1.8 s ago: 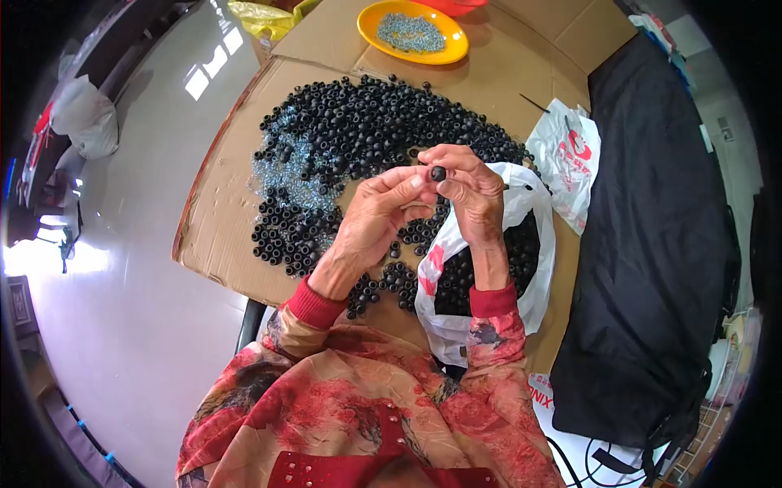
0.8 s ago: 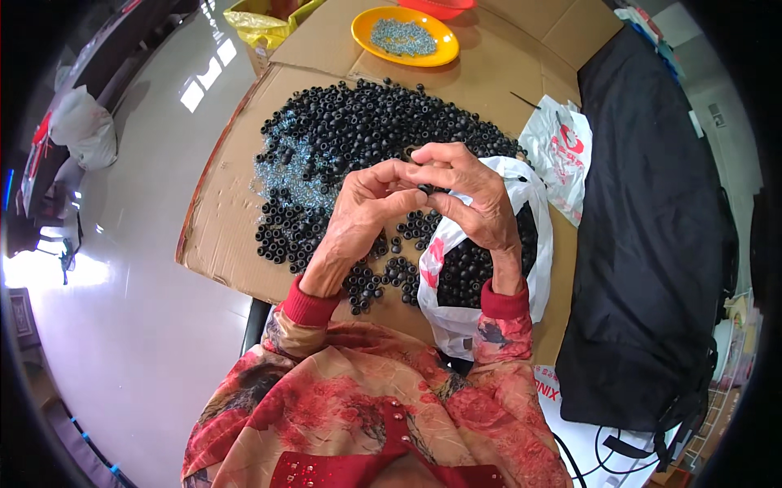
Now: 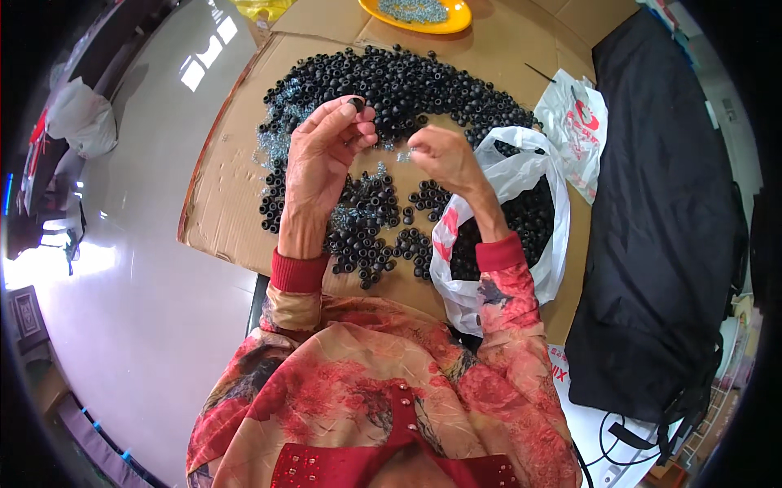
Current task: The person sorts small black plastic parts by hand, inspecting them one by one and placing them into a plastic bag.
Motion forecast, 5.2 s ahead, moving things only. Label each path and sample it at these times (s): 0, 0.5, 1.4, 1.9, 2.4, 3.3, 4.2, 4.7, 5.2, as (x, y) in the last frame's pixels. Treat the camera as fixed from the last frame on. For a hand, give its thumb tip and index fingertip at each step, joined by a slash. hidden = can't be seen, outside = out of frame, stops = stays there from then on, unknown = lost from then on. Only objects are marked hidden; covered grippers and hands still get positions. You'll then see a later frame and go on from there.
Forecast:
black plastic ring part: (357, 105) (365, 103) (410, 114) (398, 120) (407, 120) (410, 131) (322, 109) (326, 106) (333, 99)
left hand: (345, 107)/(358, 100) (352, 105)/(364, 99) (392, 116)/(413, 109) (384, 123)/(402, 111) (397, 122)/(410, 112) (397, 133)/(407, 124) (309, 117)/(321, 109) (313, 111)/(326, 104) (319, 106)/(331, 98)
right hand: (417, 153)/(413, 144) (446, 135)/(444, 132) (430, 110)/(426, 98) (415, 123)/(412, 112) (411, 108)/(405, 104) (428, 131)/(423, 126) (420, 250)/(416, 243) (436, 239)/(431, 231) (436, 216)/(437, 211)

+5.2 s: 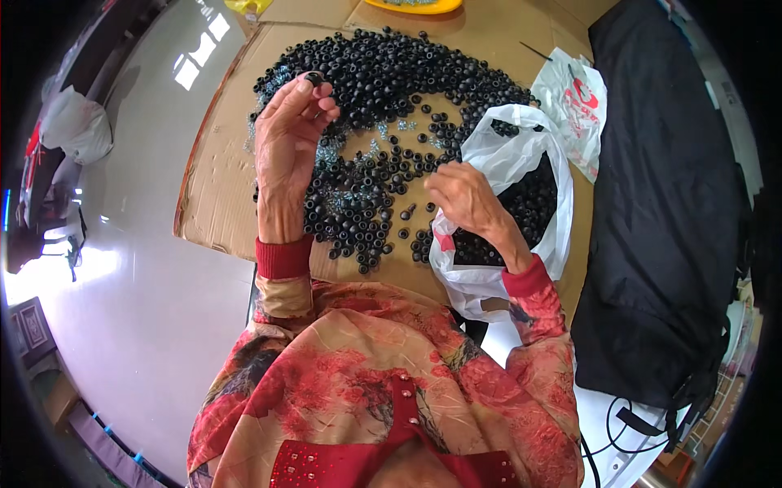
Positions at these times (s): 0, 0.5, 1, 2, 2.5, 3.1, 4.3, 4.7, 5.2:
black plastic ring part: (314, 79) (338, 81) (354, 100) (374, 111) (373, 124) (404, 120) (466, 127) (479, 136) (533, 195)
small black plastic cap: hidden (409, 169) (382, 87) (389, 96) (381, 112) (414, 108) hidden hidden hidden
left hand: (299, 87)/(313, 79) (321, 84)/(341, 71) (327, 107)/(355, 90) (350, 117)/(373, 101) (353, 126)/(376, 114) (385, 120)/(404, 107) (446, 127)/(457, 117) (465, 134)/(473, 128) (423, 117)/(432, 114)
right hand: (432, 199)/(432, 194) (418, 169)/(417, 165) (386, 105)/(383, 85) (395, 100)/(382, 87) (390, 115)/(376, 100) (428, 112)/(421, 94) (474, 141)/(487, 113) (483, 151)/(495, 132) (532, 200)/(541, 194)

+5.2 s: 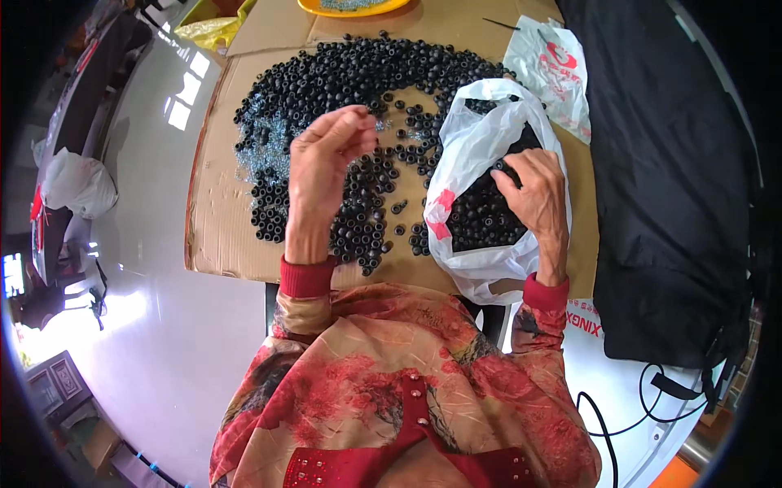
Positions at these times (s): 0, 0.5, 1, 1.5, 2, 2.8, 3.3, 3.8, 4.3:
black plastic ring part: hidden hidden (409, 126) (403, 122) (406, 121) (281, 104) (262, 109) (268, 108) (253, 113)
left hand: (351, 114)/(363, 108) (311, 111)/(324, 106) (366, 122)/(380, 117) (384, 126)/(405, 122) (386, 119)/(409, 116) (268, 109)/(287, 102) (248, 117)/(266, 107) (253, 114)/(272, 106) (240, 118)/(258, 110)
right hand: (500, 172)/(509, 163) (414, 174)/(415, 173) (412, 144)/(407, 116) (415, 137)/(410, 104) (415, 129)/(406, 103) (398, 123)/(400, 120) (406, 125)/(404, 122) (399, 129)/(396, 123) (372, 113)/(369, 113)

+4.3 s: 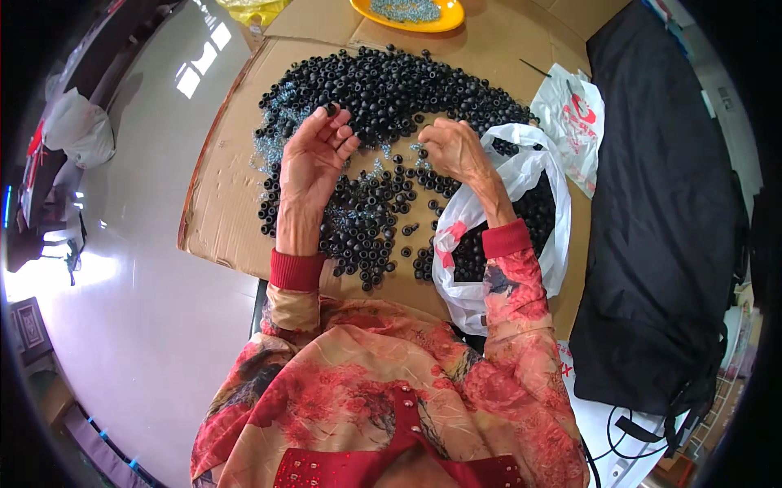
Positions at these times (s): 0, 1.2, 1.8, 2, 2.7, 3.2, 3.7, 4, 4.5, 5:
black plastic ring part: (331, 110) (415, 128) (413, 152) (388, 146) (432, 170) (418, 167) (407, 142) (405, 142) (417, 149) (433, 162)
small black plastic cap: hidden hidden hidden hidden (473, 191) (443, 162) (422, 134) (412, 137) (428, 145) (443, 157)
left hand: (317, 111)/(336, 108) (403, 130)/(417, 124) (396, 152)/(412, 147) (375, 148)/(392, 145) (413, 168)/(432, 166) (396, 166)/(421, 161) (384, 146)/(409, 141) (383, 148)/(406, 143) (392, 147)/(417, 149) (410, 160)/(433, 160)
right hand: (431, 141)/(427, 140) (435, 128)/(437, 122) (427, 156)/(429, 145) (426, 218)/(423, 211) (471, 198)/(468, 183) (443, 177)/(446, 152) (423, 150)/(425, 124) (415, 155)/(413, 127) (433, 152)/(433, 134) (449, 163)/(446, 148)

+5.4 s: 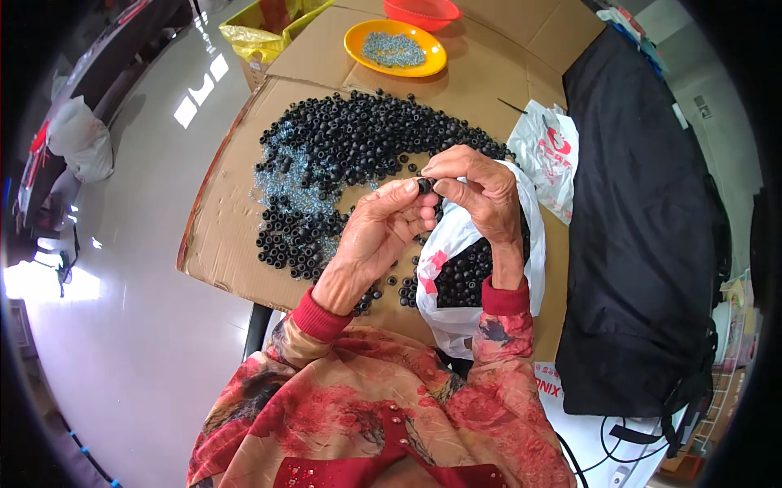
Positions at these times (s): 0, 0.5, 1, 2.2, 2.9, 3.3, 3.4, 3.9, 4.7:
black plastic ring part: (424, 185) (456, 178) (473, 190) hidden hidden hidden hidden hidden hidden
black plastic ring part: hidden hidden hidden hidden (451, 206) (368, 162) (353, 161) (324, 155) (319, 153)
left hand: (406, 183)/(422, 185) (437, 178)/(451, 180) (455, 187)/(467, 192) (372, 165)/(382, 161) (435, 203)/(450, 202) (357, 167)/(370, 167) (339, 163)/(351, 163) (312, 158)/(324, 157) (308, 156)/(319, 154)
right hand: (438, 186)/(433, 175) (466, 187)/(470, 169) (479, 197)/(488, 180) (435, 235)/(439, 234) (450, 220)/(454, 199) (444, 183)/(444, 171) (432, 188)/(430, 181) (392, 193)/(383, 193) (382, 184)/(376, 181)

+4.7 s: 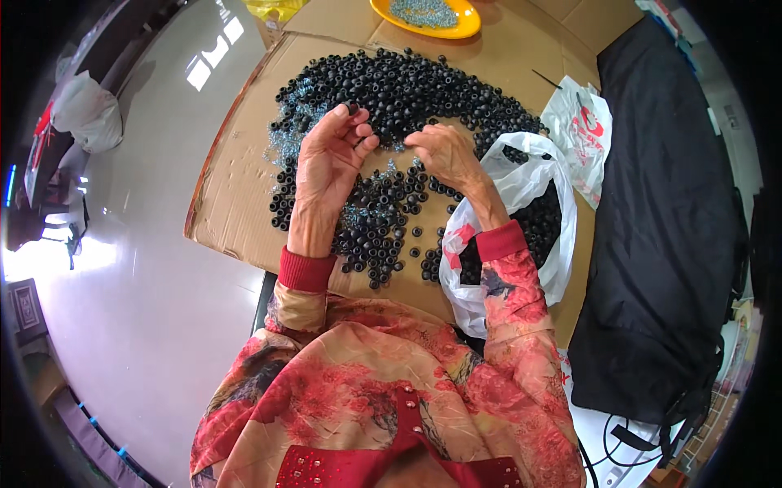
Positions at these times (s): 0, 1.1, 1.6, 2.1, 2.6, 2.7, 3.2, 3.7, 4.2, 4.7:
black plastic ring part: (352, 109) (349, 110) (334, 107) (346, 105) (416, 122) (420, 127) (428, 137) (395, 140) (397, 156) (407, 156)
left hand: (338, 111)/(352, 110) (336, 111)/(349, 110) (321, 107)/(334, 107) (334, 108)/(345, 107) (404, 122)/(415, 121) (410, 124)/(420, 123) (420, 141)/(431, 137) (382, 143)/(398, 143) (383, 156)/(396, 158) (391, 157)/(400, 158)
right hand: (420, 150)/(413, 146) (438, 128)/(435, 121) (404, 140)/(397, 136) (405, 140)/(406, 140) (432, 118)/(427, 110) (434, 122)/(431, 115) (436, 140)/(434, 133) (441, 218)/(441, 215) (455, 268)/(458, 263) (456, 290)/(456, 281)

